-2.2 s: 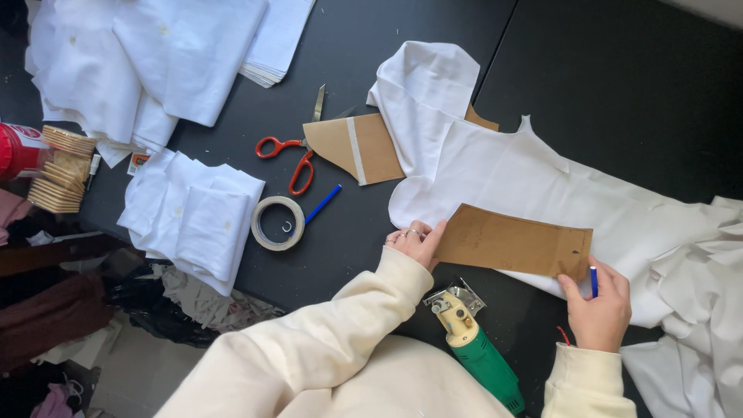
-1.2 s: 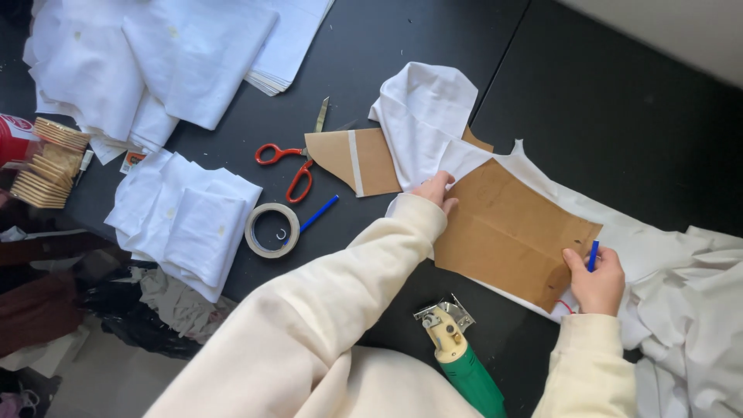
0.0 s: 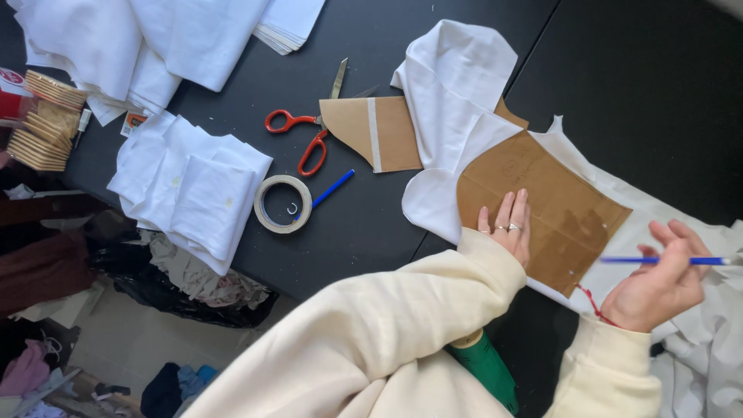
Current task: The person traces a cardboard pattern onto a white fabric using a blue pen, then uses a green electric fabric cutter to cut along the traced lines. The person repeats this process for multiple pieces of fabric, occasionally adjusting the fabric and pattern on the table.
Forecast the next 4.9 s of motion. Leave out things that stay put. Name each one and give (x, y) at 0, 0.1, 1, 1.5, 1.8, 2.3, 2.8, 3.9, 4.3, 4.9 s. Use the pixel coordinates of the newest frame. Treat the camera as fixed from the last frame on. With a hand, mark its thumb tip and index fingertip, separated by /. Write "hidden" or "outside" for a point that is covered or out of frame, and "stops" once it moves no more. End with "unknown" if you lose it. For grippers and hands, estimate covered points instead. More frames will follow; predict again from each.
brown cardboard sleeve pattern: (541, 211) (534, 206) (515, 196) (527, 183) (531, 185) (556, 203) (547, 192) (564, 201) (556, 208) (484, 80)
blue pen: (662, 260) (635, 221) (504, 143) (589, 124) (592, 164) (686, 241) (673, 247) (560, 265) (641, 330) (585, 355)
green electric fabric cutter: (483, 365) (483, 365) (483, 365) (483, 365) (483, 365) (483, 365) (483, 365) (483, 365) (483, 365) (472, 321)
left hand: (513, 241)/(522, 205) (517, 239)/(521, 202) (519, 243)/(528, 209) (509, 243)/(531, 202) (520, 237)/(531, 200) (527, 235)/(548, 198) (585, 267)/(631, 217) (467, 227)/(501, 197) (468, 211)/(491, 180) (381, 76)/(361, 50)
right hand: (671, 238)/(657, 234) (683, 217)/(636, 210) (495, 150)/(495, 147) (575, 120)/(575, 120) (579, 159)/(580, 153) (668, 230)/(666, 226) (649, 241)/(662, 230) (538, 256)/(534, 249) (624, 316)/(615, 317) (461, 347)/(494, 309)

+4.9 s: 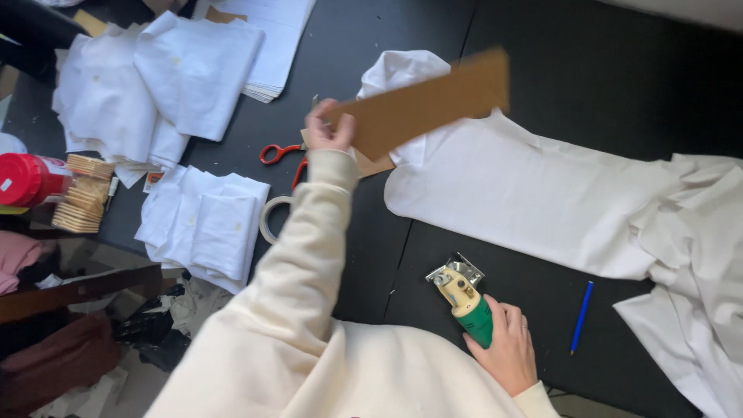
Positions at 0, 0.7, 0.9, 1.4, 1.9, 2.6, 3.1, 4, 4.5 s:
brown cardboard sleeve pattern: (424, 102) (319, 116) (319, 116) (319, 116) (319, 116) (319, 116) (319, 116) hidden hidden
green electric fabric cutter: (467, 304) (565, 342) (564, 331) (565, 315) (573, 283) (582, 237) (595, 202) (544, 379) (506, 385)
white fabric piece: (499, 186) (499, 186) (499, 186) (499, 186) (499, 186) (499, 186) (499, 186) (457, 241) (447, 267)
left hand: (349, 117)/(331, 103) (519, 285)/(538, 267) (521, 284)/(538, 270) (523, 282)/(536, 272) (520, 278)/(533, 270) (518, 275)/(533, 265) (519, 277)/(534, 267) (441, 352)/(447, 347) (436, 344)/(451, 340)
right hand: (467, 339)/(488, 294) (547, 344)/(559, 334) (546, 334)/(559, 326) (547, 316)/(558, 309) (557, 282)/(566, 277) (568, 234)/(573, 236) (580, 199)/(581, 205) (543, 406)/(551, 370) (502, 409)/(512, 375)

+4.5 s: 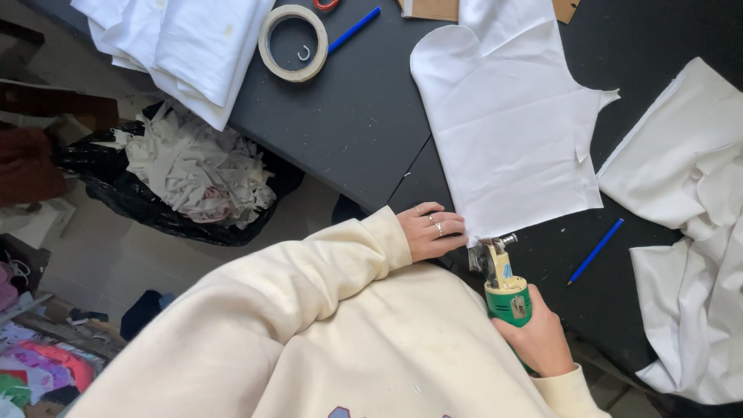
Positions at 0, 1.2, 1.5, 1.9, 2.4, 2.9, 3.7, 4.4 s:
green electric fabric cutter: (507, 297) (494, 216) (484, 193) (469, 163) (560, 207) (566, 306) (530, 314) (529, 305)
white fabric piece: (511, 134) (481, 94) (481, 94) (481, 94) (481, 94) (481, 121) (481, 132) (470, 109)
narrow white fabric strip: hidden hidden (408, 169) (408, 169) (279, 218) hidden hidden hidden
left hand: (444, 241)/(464, 238) (441, 243)/(457, 240) (441, 242)/(450, 240) (442, 242)/(451, 241) (271, 193)/(270, 194) (444, 248)/(454, 223) (496, 247)/(493, 165) (496, 250)/(491, 160)
right hand: (494, 320)/(512, 290) (479, 239)/(495, 206) (470, 218)/(483, 180) (456, 186)/(470, 151) (534, 235)/(547, 194) (545, 323)/(560, 300) (511, 332)/(529, 307) (508, 325)/(528, 299)

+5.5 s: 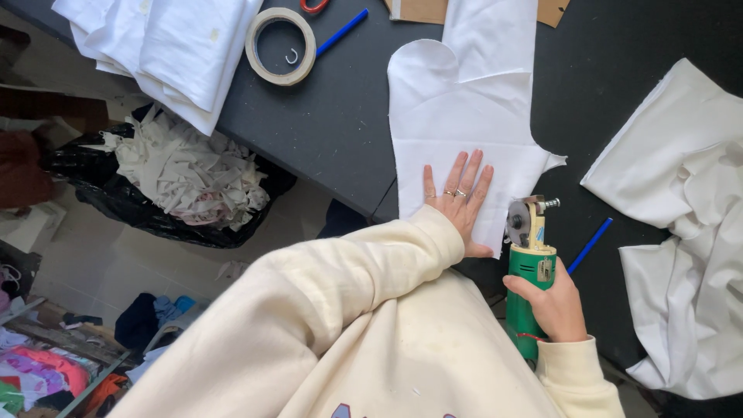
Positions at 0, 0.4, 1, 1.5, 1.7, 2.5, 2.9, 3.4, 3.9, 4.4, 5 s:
green electric fabric cutter: (531, 267) (536, 250) (543, 219) (550, 190) (553, 181) (600, 143) (583, 125) (561, 103) (541, 82) (538, 64) (527, 55)
left hand: (488, 257)/(487, 167) (489, 257)/(486, 167) (489, 256)/(490, 165) (491, 253)/(491, 163) (493, 252)/(492, 162) (495, 180)/(513, 146) (493, 176)/(512, 145) (491, 173)/(509, 142) (492, 167)/(506, 138) (486, 162)/(488, 117) (481, 159)/(479, 107)
right hand: (509, 279)/(526, 259) (513, 261)/(527, 242) (520, 228)/(531, 215) (528, 200)/(536, 189) (532, 192)/(540, 183) (602, 178)/(598, 127) (588, 161)/(581, 115) (568, 139)/(562, 98) (551, 117)/(544, 71) (557, 101)/(548, 64) (557, 84)/(534, 40)

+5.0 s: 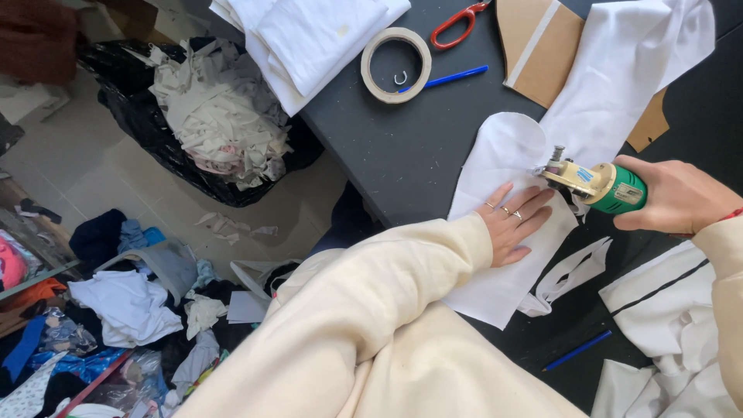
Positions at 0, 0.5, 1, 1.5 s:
green electric fabric cutter: (606, 187) (590, 170) (570, 158) (543, 151)
right hand: (622, 225)/(615, 177) (608, 206)/(602, 150) (598, 194)/(582, 147) (571, 180)/(551, 136)

